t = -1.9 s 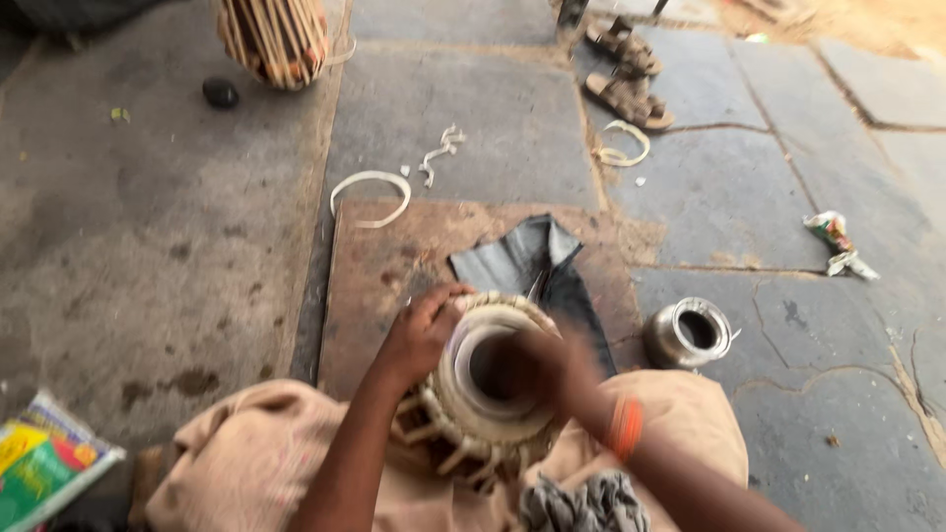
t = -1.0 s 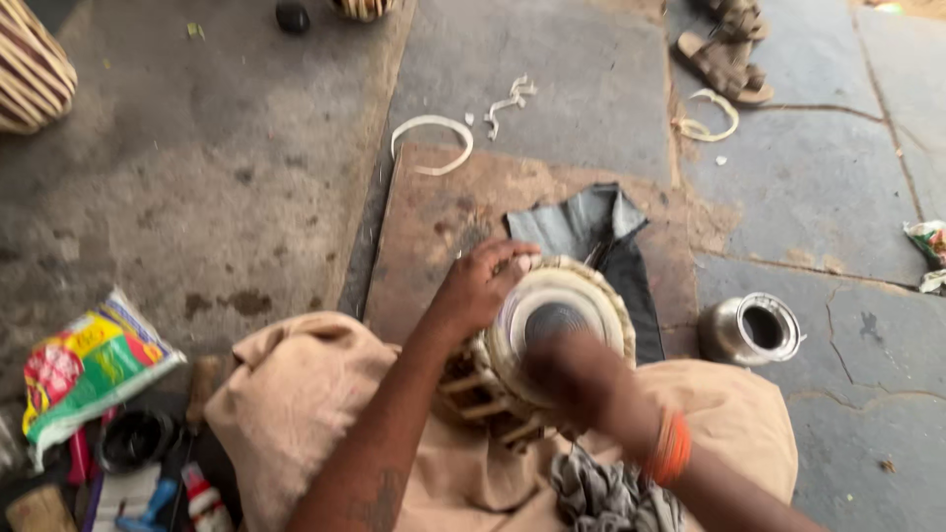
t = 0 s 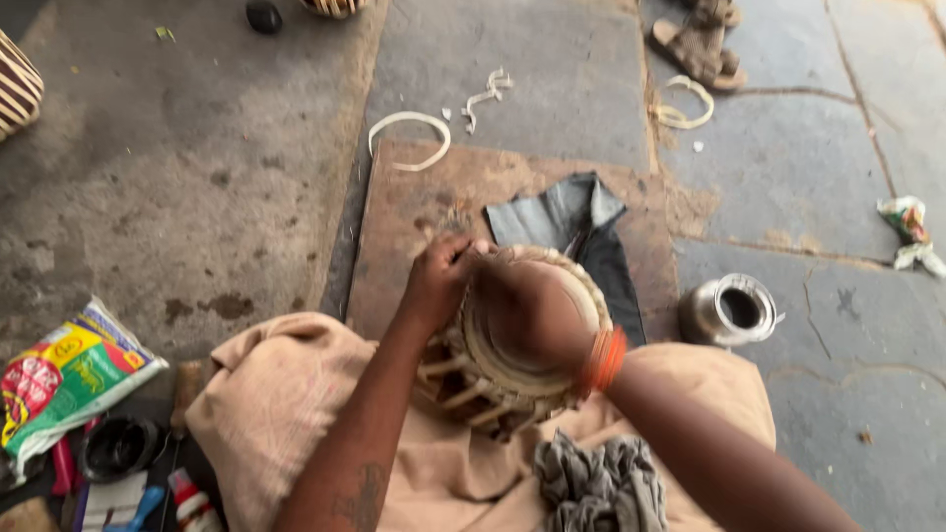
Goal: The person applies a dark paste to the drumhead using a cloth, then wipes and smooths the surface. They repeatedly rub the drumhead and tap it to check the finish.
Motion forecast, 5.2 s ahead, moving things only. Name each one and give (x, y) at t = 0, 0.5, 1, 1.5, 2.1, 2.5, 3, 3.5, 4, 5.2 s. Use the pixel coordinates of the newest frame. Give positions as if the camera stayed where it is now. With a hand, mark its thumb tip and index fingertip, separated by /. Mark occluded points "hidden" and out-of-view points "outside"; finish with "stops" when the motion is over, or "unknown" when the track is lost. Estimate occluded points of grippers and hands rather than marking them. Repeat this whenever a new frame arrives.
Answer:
black polishing stone: hidden hidden hidden hidden hidden (512, 390) (568, 262) (526, 398) hidden (525, 256)
left hand: (481, 244)/(486, 243) (484, 241)/(486, 246) (483, 241)/(483, 245) (480, 244)/(483, 245) (477, 240)/(474, 240) (477, 243)/(474, 244) (480, 237)/(473, 243) (485, 242)/(477, 252) (486, 244)/(483, 248) (494, 247)/(505, 244)
right hand: (504, 266)/(500, 252) (494, 301)/(487, 282) (499, 287)/(497, 263) (508, 291)/(510, 273) (537, 305)/(540, 291) (549, 273)/(555, 265) (536, 295)/(539, 281) (517, 379)/(509, 361) (502, 293)/(497, 274) (498, 302)/(488, 282)

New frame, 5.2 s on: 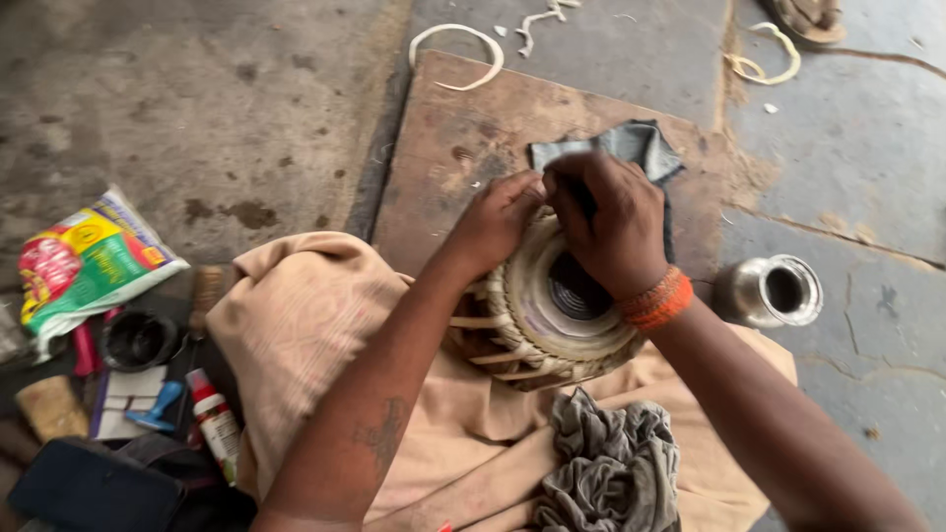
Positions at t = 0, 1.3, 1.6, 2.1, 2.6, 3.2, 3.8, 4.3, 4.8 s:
small tabla drum with black center: (550, 299) (549, 293) (555, 297) (568, 288) (564, 286) (555, 284) (560, 285) (566, 302) (566, 302)
black polishing stone: (579, 197) hidden hidden hidden hidden hidden (703, 232) (642, 241) (660, 261)
left hand: (543, 183)/(552, 182) (550, 190)/(561, 182) (551, 187)/(549, 182) (557, 206)/(550, 191) (534, 192)/(530, 201) (522, 184)/(525, 189) (495, 222)/(486, 204) (554, 433)/(560, 363) (544, 311)/(534, 210)
right hand: (542, 243)/(533, 220) (585, 228)/(594, 202) (572, 237)/(574, 229) (595, 269)/(588, 263) (533, 296)/(531, 289) (529, 299)/(530, 291) (715, 192)/(706, 185) (621, 239)/(660, 219) (601, 361)/(642, 274)

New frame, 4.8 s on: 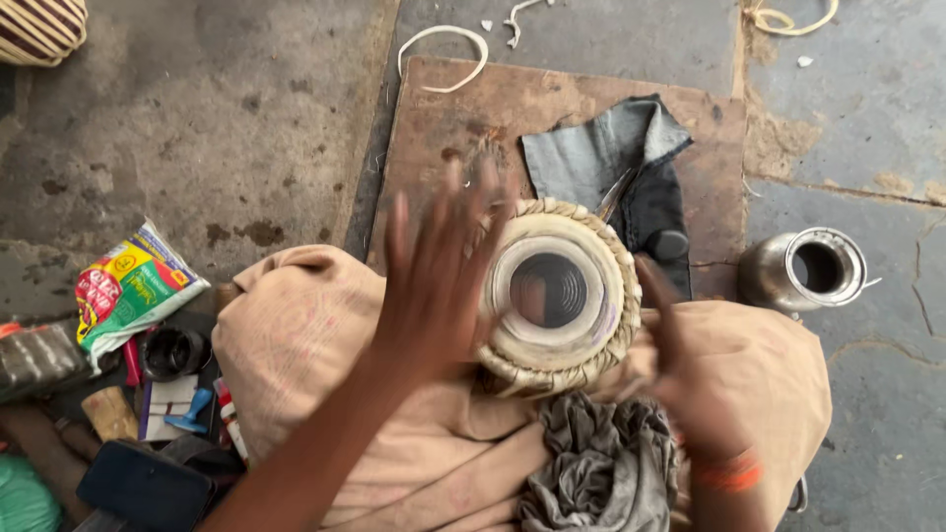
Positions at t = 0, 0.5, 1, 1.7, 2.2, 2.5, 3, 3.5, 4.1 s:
small tabla drum with black center: (547, 296) (535, 288) (529, 289) (519, 285) (526, 281) (538, 274) (531, 271) (531, 271) (519, 272)
left hand: (535, 307)/(509, 205) (657, 402)/(688, 311) (581, 213)/(563, 145) (481, 186)/(465, 189) (490, 191)/(492, 192) (485, 197)/(485, 198) (468, 195)/(453, 193) (487, 187)/(499, 171) (544, 379)/(540, 360)
right hand: (605, 356)/(651, 260) (550, 381)/(631, 271) (581, 359)/(642, 255) (785, 306)/(792, 262) (597, 364)/(625, 284) (573, 368)/(595, 295) (589, 345)/(598, 274) (555, 391)/(576, 319) (666, 490)/(658, 431)

